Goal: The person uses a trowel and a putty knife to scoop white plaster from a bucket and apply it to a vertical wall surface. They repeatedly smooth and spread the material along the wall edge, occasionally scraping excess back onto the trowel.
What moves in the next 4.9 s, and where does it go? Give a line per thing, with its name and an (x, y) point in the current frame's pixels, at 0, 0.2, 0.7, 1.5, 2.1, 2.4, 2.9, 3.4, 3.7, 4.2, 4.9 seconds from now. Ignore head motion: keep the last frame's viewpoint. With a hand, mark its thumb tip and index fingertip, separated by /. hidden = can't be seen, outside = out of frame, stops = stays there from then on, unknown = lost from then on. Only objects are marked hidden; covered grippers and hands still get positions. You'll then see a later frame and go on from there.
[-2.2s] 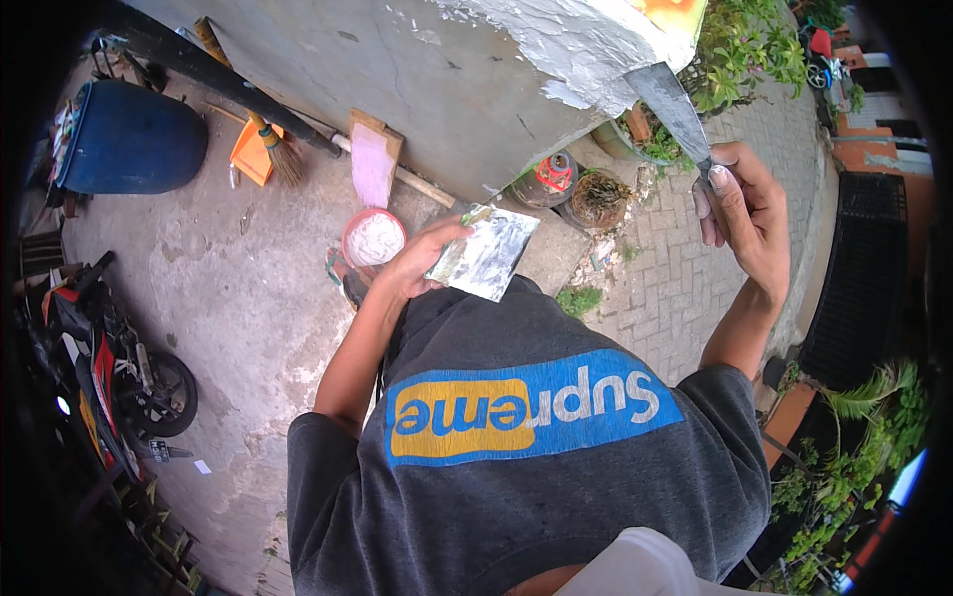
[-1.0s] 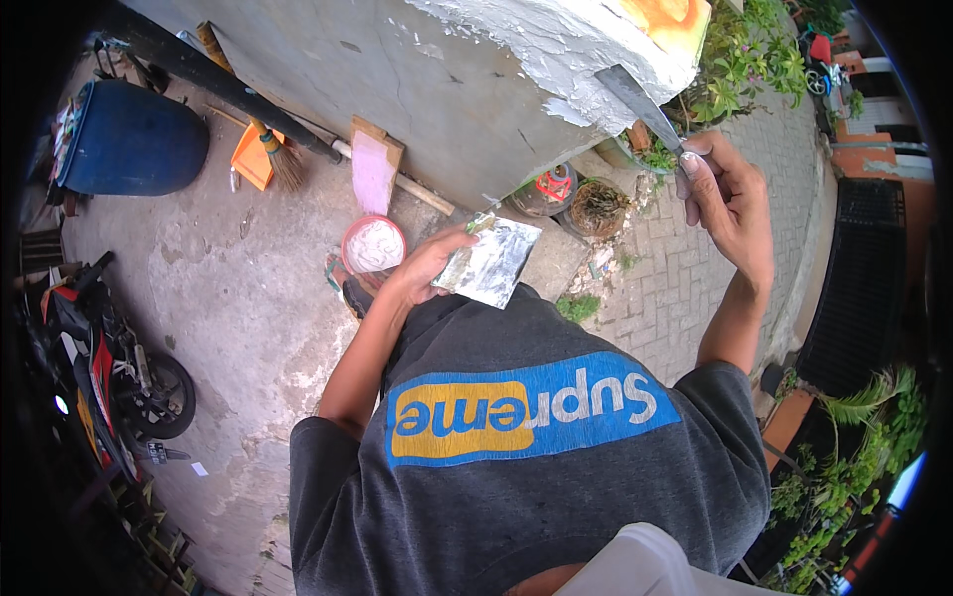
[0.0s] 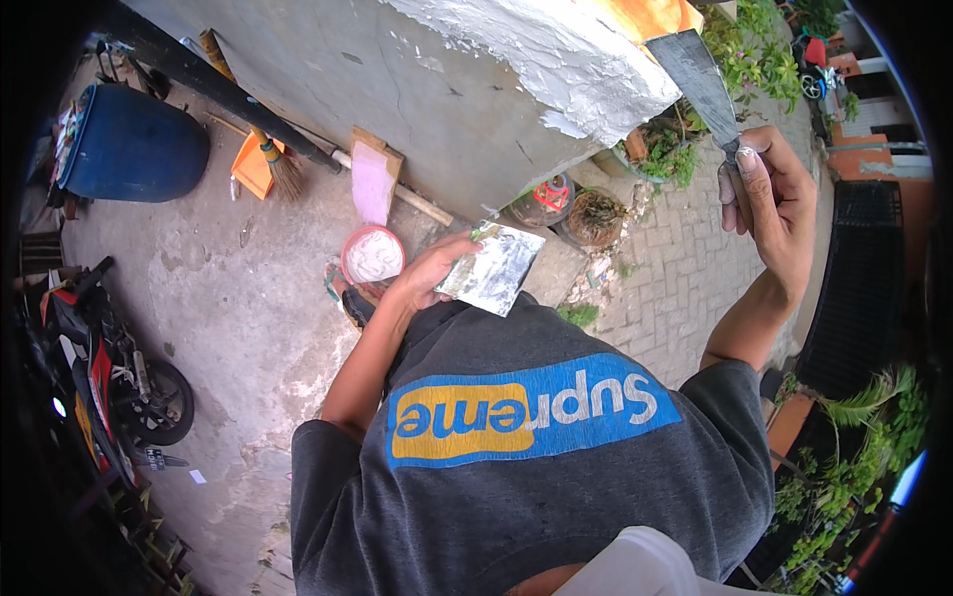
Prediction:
putty knife with wooden handle: (715, 107) (640, 116) (694, 117) (612, 235) (548, 248) (581, 235) (521, 250) (608, 206) (697, 113) (713, 139) (701, 128)
flat rectangular metal trowel: (491, 267) (491, 267) (490, 264) (481, 235) (433, 223) (427, 229) (404, 251) (422, 257) (461, 250) (470, 257) (491, 256)
left hand: (479, 242)/(491, 244) (478, 242)/(490, 244) (476, 238)/(489, 240) (458, 210)/(479, 192) (390, 211)/(437, 180) (401, 195)/(414, 169) (399, 217)/(407, 215) (412, 234)/(425, 237) (445, 227)/(458, 232) (455, 235)/(467, 240) (481, 233)/(489, 238)
right hand: (740, 151)/(723, 155) (678, 151)/(676, 157) (732, 141)/(714, 118) (644, 265)/(642, 228) (578, 259)/(566, 243) (610, 263)/(607, 220) (551, 264)/(544, 250) (628, 254)/(631, 194) (737, 158)/(729, 127) (764, 181)/(743, 151) (752, 170)/(736, 138)

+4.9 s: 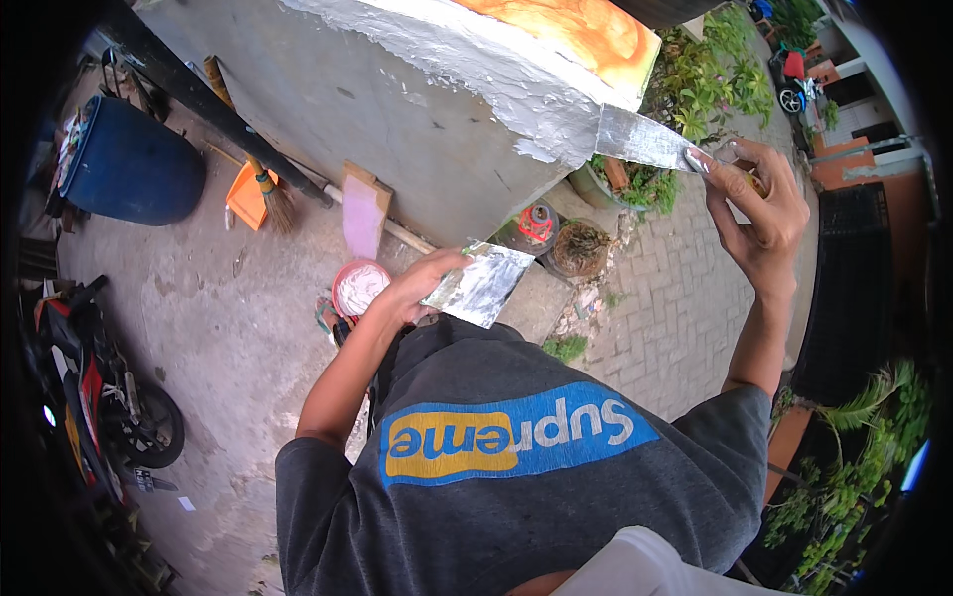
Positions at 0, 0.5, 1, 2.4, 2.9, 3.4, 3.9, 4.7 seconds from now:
putty knife with wooden handle: (669, 149) (689, 136) (691, 127) (479, 282) (422, 295) (592, 247) (622, 203) (627, 179)
flat rectangular metal trowel: (478, 283) (481, 284) (482, 283) (332, 314) (316, 343) (386, 273) (365, 299) (377, 301)
left hand: (469, 260)/(476, 266) (473, 258)/(484, 265) (474, 259)/(483, 264) (311, 307)/(330, 293) (304, 343)/(317, 331) (367, 269)/(375, 263) (347, 297)/(359, 288) (357, 298)/(368, 292)
right hand: (720, 184)/(700, 154) (728, 173)/(721, 145) (723, 168)/(716, 136) (504, 301)/(493, 283) (432, 315)/(440, 293) (608, 276)/(616, 247) (631, 213)/(643, 196) (643, 188)/(656, 183)

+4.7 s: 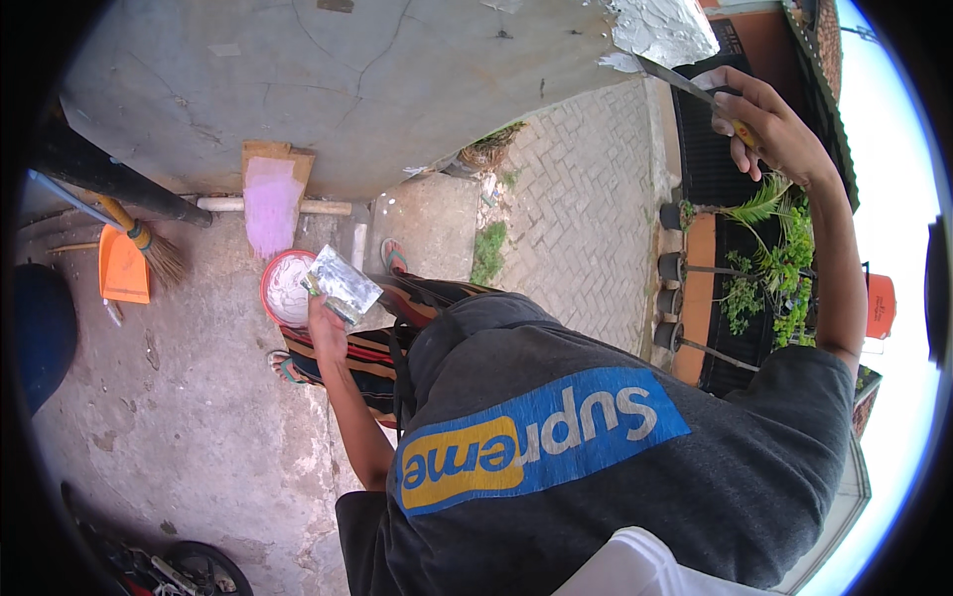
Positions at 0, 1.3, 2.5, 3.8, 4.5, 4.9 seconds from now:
putty knife with wooden handle: (691, 88) (531, 178) (323, 288) (409, 230) (656, 79) (644, 68)
flat rectangular metal trowel: (341, 285) (382, 241) (306, 376) (309, 307) (462, 155) (497, 138)
left hand: (321, 294)/(324, 281) (352, 245)/(360, 226) (298, 377)/(308, 372) (290, 318)/(285, 300) (439, 157)/(420, 119) (479, 142)/(454, 109)
right hand: (724, 101)/(705, 89) (572, 210)/(553, 175) (327, 292)/(324, 290) (438, 235)/(412, 225) (685, 97)/(659, 89) (677, 88)/(651, 79)

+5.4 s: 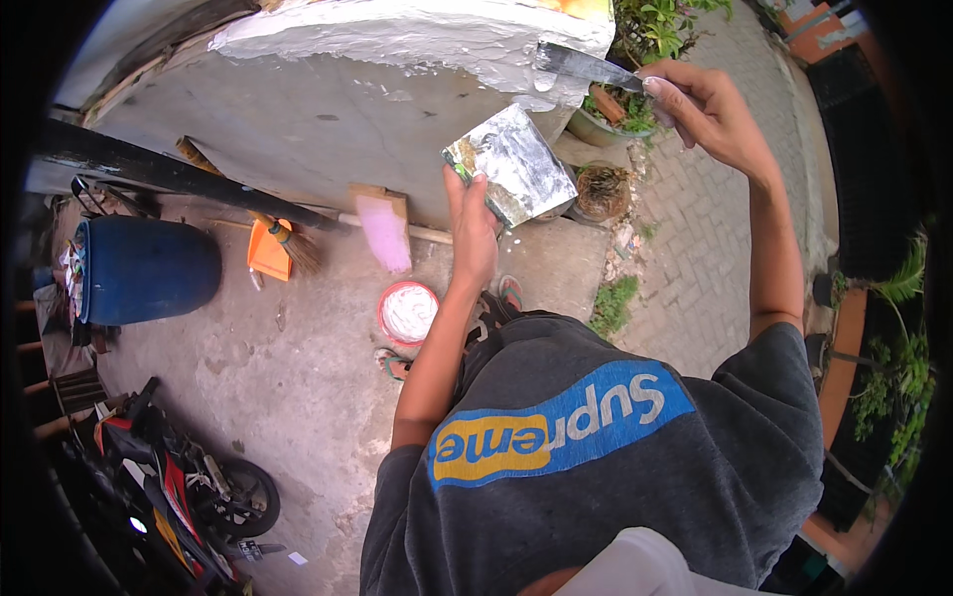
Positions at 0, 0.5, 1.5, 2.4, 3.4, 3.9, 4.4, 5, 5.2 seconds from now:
putty knife with wooden handle: (616, 76) (613, 107) (629, 91) (673, 110) (571, 168) (603, 177) (565, 141) (545, 180) (514, 203)
flat rectangular metal trowel: (509, 165) (513, 167) (511, 170) (510, 170) (511, 189) (478, 192) (470, 193) (442, 192) (438, 189)
left hand: (479, 175)/(466, 147) (485, 177)/(471, 148) (485, 181)/(470, 155) (486, 180)/(469, 155) (482, 182)/(503, 161) (457, 184)/(472, 159) (456, 186)/(476, 175) (433, 194)/(459, 173) (433, 188)/(457, 178)
right hand: (652, 85)/(641, 94) (650, 114)/(640, 109) (663, 97)/(650, 99) (703, 120)/(692, 121) (596, 148)/(593, 181) (614, 159)/(612, 189) (596, 175)/(576, 160) (582, 195)/(557, 182) (557, 196)/(527, 189)

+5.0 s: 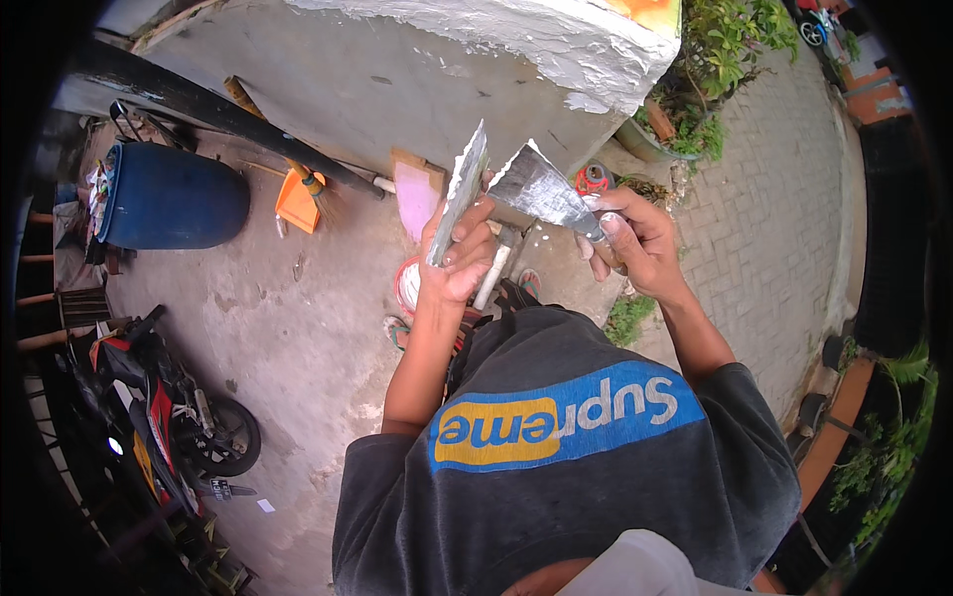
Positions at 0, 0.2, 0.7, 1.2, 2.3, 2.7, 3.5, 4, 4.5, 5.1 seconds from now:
putty knife with wooden handle: (563, 204) (526, 222) (517, 221) (516, 215) (517, 172) (514, 181) (523, 219) (509, 232) (493, 207) (643, 161)
flat rectangular metal trowel: (457, 194) (453, 191) (451, 202) (466, 222) (459, 203) (435, 208) (433, 266) (439, 253) (445, 260) (498, 215)
left hand: (448, 193)/(477, 177) (449, 188)/(473, 184) (442, 199)/(460, 207) (440, 200)/(467, 183) (441, 199)/(461, 204) (419, 209)/(446, 200) (412, 241)/(412, 222) (420, 229)/(429, 226) (428, 249)/(444, 253) (473, 206)/(492, 190)
right hand: (598, 227)/(575, 208) (570, 224)/(543, 209) (555, 226)/(534, 215) (547, 214)/(536, 239) (540, 188)/(528, 219) (539, 211)/(521, 180) (546, 214)/(534, 213) (527, 228)/(520, 231) (520, 207)/(499, 207) (683, 193)/(657, 167)

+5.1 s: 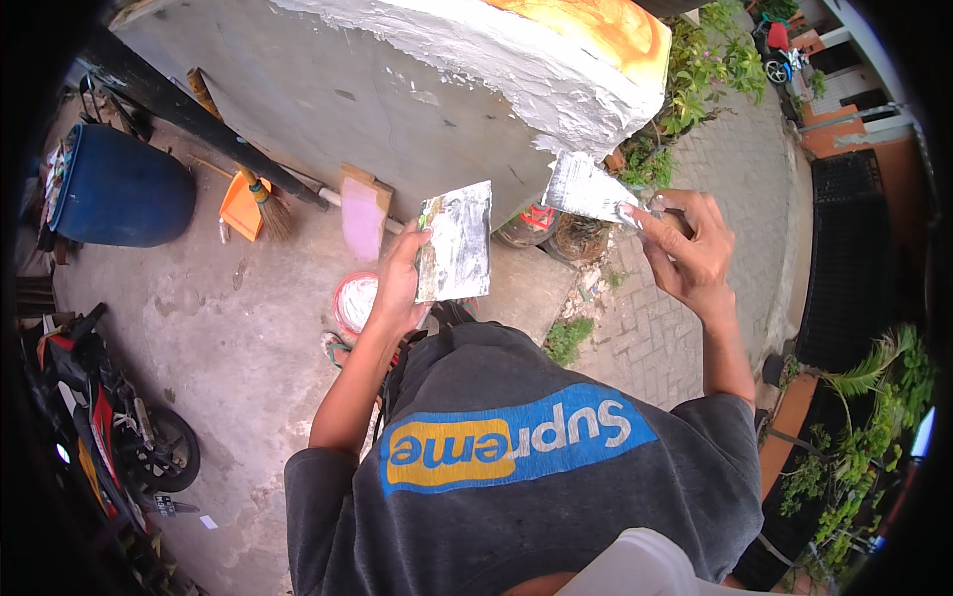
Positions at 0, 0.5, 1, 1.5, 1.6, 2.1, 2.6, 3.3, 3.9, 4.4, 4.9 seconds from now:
putty knife with wooden handle: (612, 200) (638, 136) (617, 131) (623, 99) (620, 83) (619, 122) (604, 25) (559, 68) (569, 80) (606, 80) (642, 91)
flat rectangular metal trowel: (454, 241) (526, 234) (535, 231) (533, 233) (532, 231) (540, 229) (536, 232) (540, 231) (533, 227) (527, 230) (526, 232)
left hand: (429, 231)/(449, 214) (497, 212)/(519, 195) (500, 209)/(518, 189) (499, 210)/(521, 195) (499, 211)/(521, 193) (500, 211)/(512, 195) (502, 211)/(523, 199) (502, 215)/(509, 200) (496, 209)/(510, 196) (496, 209)/(518, 201) (496, 210)/(517, 204)
right hand: (648, 232)/(627, 208) (719, 156)/(667, 131) (685, 151)/(640, 123) (695, 100)/(650, 80) (702, 85)/(653, 64) (672, 129)/(634, 107) (678, 44)/(643, 39) (631, 57)/(612, 60) (650, 75)/(608, 62) (697, 101)/(652, 71) (719, 138)/(675, 100)

